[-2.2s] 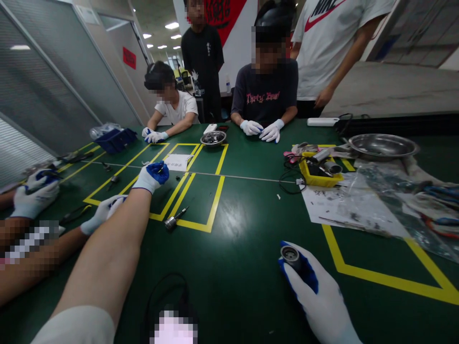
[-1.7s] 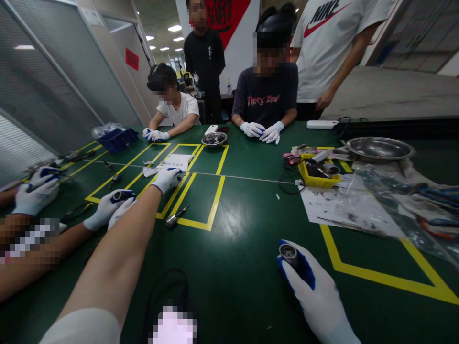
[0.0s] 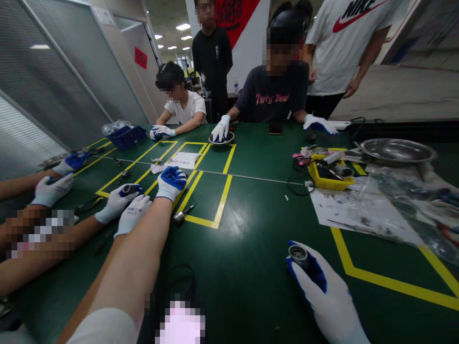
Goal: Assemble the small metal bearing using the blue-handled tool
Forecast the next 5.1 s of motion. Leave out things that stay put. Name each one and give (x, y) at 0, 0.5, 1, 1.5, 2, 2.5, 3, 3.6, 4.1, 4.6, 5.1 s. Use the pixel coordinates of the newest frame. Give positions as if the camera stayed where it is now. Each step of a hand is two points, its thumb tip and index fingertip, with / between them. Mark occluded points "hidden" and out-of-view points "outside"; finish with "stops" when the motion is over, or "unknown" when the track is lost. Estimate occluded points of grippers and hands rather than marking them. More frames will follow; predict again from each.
dark metal cylindrical bearing housing with shaft: (299, 256) (298, 255) (299, 255) (299, 257) (312, 265) (334, 278) (320, 278) (314, 278) (298, 286) outside outside
left hand: (174, 164)/(175, 171) (201, 173)/(198, 171) unknown
right hand: (296, 253)/(294, 245) (296, 256)/(293, 246) (294, 255)/(290, 244) (292, 252)/(285, 238) (294, 254)/(290, 236) (308, 260)/(307, 243) (298, 260)/(295, 244) (293, 262)/(288, 246) (286, 272)/(280, 250) (261, 329)/(256, 321) (278, 312)/(272, 312)

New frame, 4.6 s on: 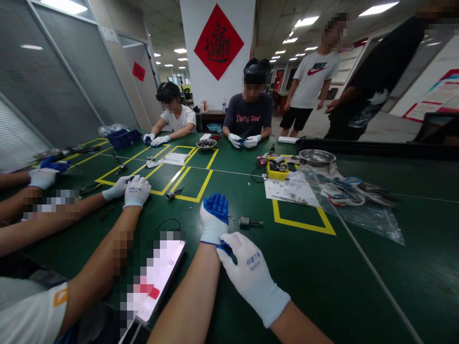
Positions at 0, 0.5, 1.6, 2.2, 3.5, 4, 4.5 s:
dark metal cylindrical bearing housing with shaft: (246, 223) (246, 223) (246, 223) (253, 196) (256, 201) (259, 199) (261, 199)
right hand: (221, 247)/(218, 244) (231, 236)/(228, 238) (218, 254)/(216, 260) (248, 200)/(253, 192) (252, 203)/(253, 200) (257, 202)/(257, 197) (257, 201)/(257, 197)

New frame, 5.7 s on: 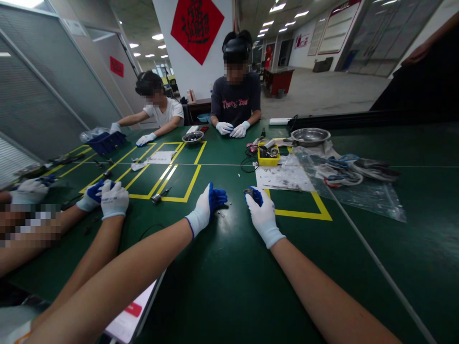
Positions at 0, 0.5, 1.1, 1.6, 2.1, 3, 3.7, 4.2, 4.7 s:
dark metal cylindrical bearing housing with shaft: (250, 193) (249, 193) (249, 192) (250, 193) (249, 194) (248, 195) (247, 200) (243, 219) (242, 223)
handful of tiny metal parts: (224, 206) hidden hidden (225, 224) (225, 224) (225, 224) (225, 224) hidden hidden
left hand: (211, 183)/(223, 193) (225, 171)/(235, 189) (230, 205)/(227, 202) (221, 217)/(216, 217) (214, 219)/(215, 215) (214, 225)/(216, 222) (235, 198)/(235, 193) (233, 214)/(233, 212) (233, 218)/(235, 215)
right hand: (246, 194)/(248, 189) (247, 193)/(248, 189) (247, 194)/(247, 189) (248, 195)/(248, 190) (247, 195)/(247, 190) (246, 196)/(246, 191) (242, 203)/(246, 194) (241, 224)/(236, 216) (239, 228)/(232, 221)

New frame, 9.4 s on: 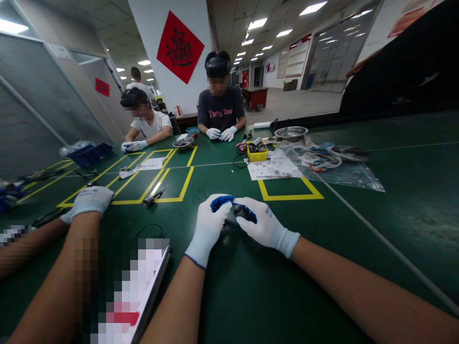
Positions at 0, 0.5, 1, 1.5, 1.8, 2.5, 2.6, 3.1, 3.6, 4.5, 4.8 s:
dark metal cylindrical bearing housing with shaft: (240, 211) (241, 212) (241, 210) (240, 211) (240, 211) (239, 213) (239, 212) (242, 207) (245, 202) (251, 214) (251, 214)
left hand: (230, 203)/(232, 198) (232, 204)/(233, 200) (231, 204)/(233, 201) (226, 198)/(227, 196) (228, 199)/(228, 196) (232, 205)/(233, 201) (233, 205)/(235, 202) (233, 205)/(235, 204) (229, 200)/(231, 199) (236, 207)/(241, 202) (236, 207)/(241, 203)
right hand: (238, 216)/(230, 205) (237, 218)/(228, 207) (236, 217)/(228, 206) (237, 219)/(227, 193) (237, 218)/(228, 193) (236, 219)/(226, 196) (237, 218)/(227, 195) (238, 214)/(230, 196) (239, 207)/(234, 196) (237, 200)/(239, 207) (237, 200)/(240, 208)

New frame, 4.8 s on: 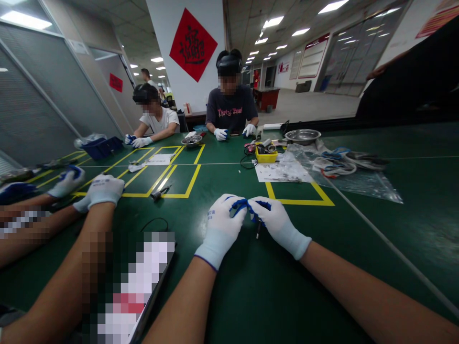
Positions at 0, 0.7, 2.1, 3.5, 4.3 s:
left hand: (242, 207)/(247, 203) (244, 208)/(248, 204) (244, 209)/(249, 207) (247, 213)/(251, 210) (251, 218)/(254, 219)
right hand: (244, 201)/(246, 209) (246, 199)/(248, 208) (244, 202)/(247, 210) (244, 216)/(244, 188) (240, 222)/(241, 221)

